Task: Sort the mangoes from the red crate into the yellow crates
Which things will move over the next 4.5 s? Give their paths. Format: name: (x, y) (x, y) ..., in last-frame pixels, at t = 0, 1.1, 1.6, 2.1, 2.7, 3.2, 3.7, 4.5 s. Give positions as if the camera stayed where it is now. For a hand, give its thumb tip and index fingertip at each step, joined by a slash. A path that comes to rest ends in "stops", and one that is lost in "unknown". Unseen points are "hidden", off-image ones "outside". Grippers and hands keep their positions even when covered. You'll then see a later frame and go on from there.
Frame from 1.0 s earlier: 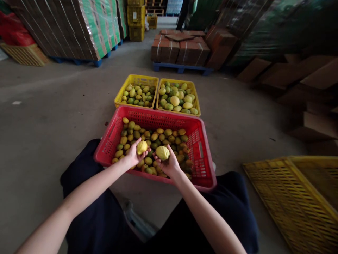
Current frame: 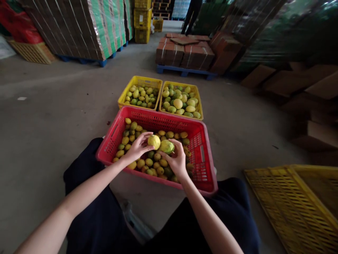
small yellow mango: (154, 142) (146, 139) (145, 139) (137, 150) hidden hidden hidden hidden
wrinkled green mango: (167, 147) (168, 144) (171, 150) (175, 152) (174, 157) hidden hidden hidden
left hand: (154, 147)/(153, 135) (143, 134)/(149, 134) (141, 130)/(149, 132) (144, 136)/(145, 138) (121, 130)/(118, 129) (121, 132)/(114, 123) (119, 131)/(114, 122) (120, 132)/(114, 120)
right hand: (162, 151)/(169, 141) (174, 145)/(171, 140) (178, 143)/(170, 143) (181, 143)/(176, 145) (179, 149)/(174, 150) unknown

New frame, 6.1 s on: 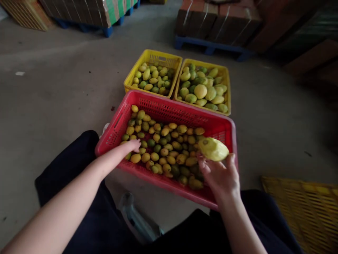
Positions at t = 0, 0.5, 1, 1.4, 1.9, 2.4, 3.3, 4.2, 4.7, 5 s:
large yellow-green mango: (213, 149) (216, 142) (211, 147) (195, 144) (193, 150) (192, 150) (188, 153) (196, 150) (186, 160) (186, 161)
small pale green mango: hidden hidden hidden (164, 135) (171, 142) (172, 146) (171, 148) (176, 145) (169, 149) (161, 145)
right hand: (228, 147)/(211, 144) (228, 146)/(212, 137) (221, 150)/(207, 142) (202, 148)/(192, 141) (183, 159)/(196, 141) (186, 156)/(197, 142) (197, 145)/(182, 149) (188, 161)/(202, 144) (184, 156)/(183, 148) (190, 146)/(184, 150)

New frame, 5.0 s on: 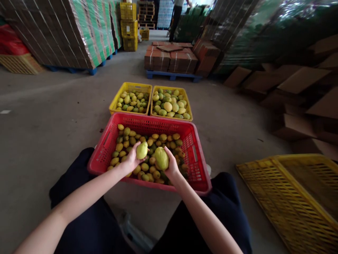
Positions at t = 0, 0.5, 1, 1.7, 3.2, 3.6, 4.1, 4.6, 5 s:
large yellow-green mango: (162, 158) (158, 157) (159, 157) (161, 158) (158, 161) (159, 164) (161, 166) (163, 155) (164, 159)
small pale green mango: (142, 150) (139, 146) (141, 148) (137, 144) (140, 149) (139, 155) (142, 160) (140, 149) (140, 153)
left hand: (140, 143)/(146, 145) (138, 139)/(142, 143) (139, 140)/(144, 143) (137, 138)/(143, 140) (139, 139)/(144, 141) (144, 143)/(147, 157) (147, 150)/(150, 163) (139, 143)/(146, 141) (139, 144)/(146, 141)
right hand: (163, 147)/(159, 151) (161, 149)/(155, 152) (161, 148)/(157, 150) (163, 148)/(158, 149) (161, 150)/(155, 154) (162, 152)/(155, 157) (164, 154)/(156, 158) (167, 149)/(161, 145) (170, 150)/(164, 144)

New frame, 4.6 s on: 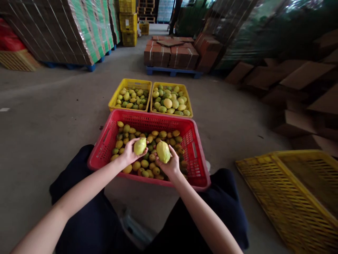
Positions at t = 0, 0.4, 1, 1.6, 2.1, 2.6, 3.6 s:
large yellow-green mango: (163, 152) (164, 156) (170, 154) (169, 154) (163, 161) (164, 108) (155, 107)
small pale green mango: (140, 146) (140, 149) (134, 153) hidden hidden hidden hidden
left hand: (139, 140)/(146, 138) (139, 141)/(146, 138) (135, 145)/(139, 147) (134, 109)/(136, 111) (128, 160)/(129, 157) (127, 154)/(129, 153) (126, 157)/(129, 158)
right hand: (167, 146)/(161, 142) (170, 147)/(164, 141) (174, 147)/(171, 142) (173, 147)/(170, 143) (165, 155)/(163, 155) (162, 110)/(163, 105) (163, 163)/(161, 158)

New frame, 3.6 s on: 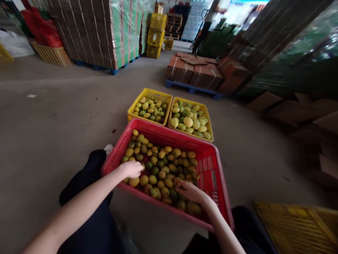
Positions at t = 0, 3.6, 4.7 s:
large yellow mango: (194, 207) (204, 184) (177, 184)
left hand: (139, 172)/(141, 173) (142, 162)/(139, 160) (166, 161)/(165, 162)
right hand: (177, 188)/(174, 181) (204, 176)/(204, 175) (173, 178)/(174, 172)

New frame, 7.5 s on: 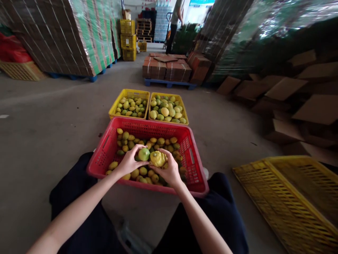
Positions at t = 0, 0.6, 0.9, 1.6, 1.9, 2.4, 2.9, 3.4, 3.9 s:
large yellow mango: (157, 159) (159, 158) (158, 161) (157, 167) (157, 162) (152, 168) (158, 164) (155, 164) hidden
small two-tone green mango: (144, 155) (146, 152) (146, 155) (141, 161) (138, 159) (138, 161) (136, 159) (137, 160) (140, 154)
left hand: (149, 163)/(146, 149) (145, 156)/(144, 147) (142, 152)/(146, 150) (141, 152)/(144, 156) (138, 151)/(142, 153) (142, 150)/(143, 159) (137, 152)/(137, 152) (138, 152)/(138, 153) (137, 150)/(142, 153)
right hand: (151, 165)/(159, 151) (160, 158)/(161, 149) (160, 154)/(156, 154) (158, 159)/(153, 160) (161, 154)/(156, 156) (155, 157)/(149, 161) (162, 153)/(153, 157) (159, 154)/(151, 158) unknown

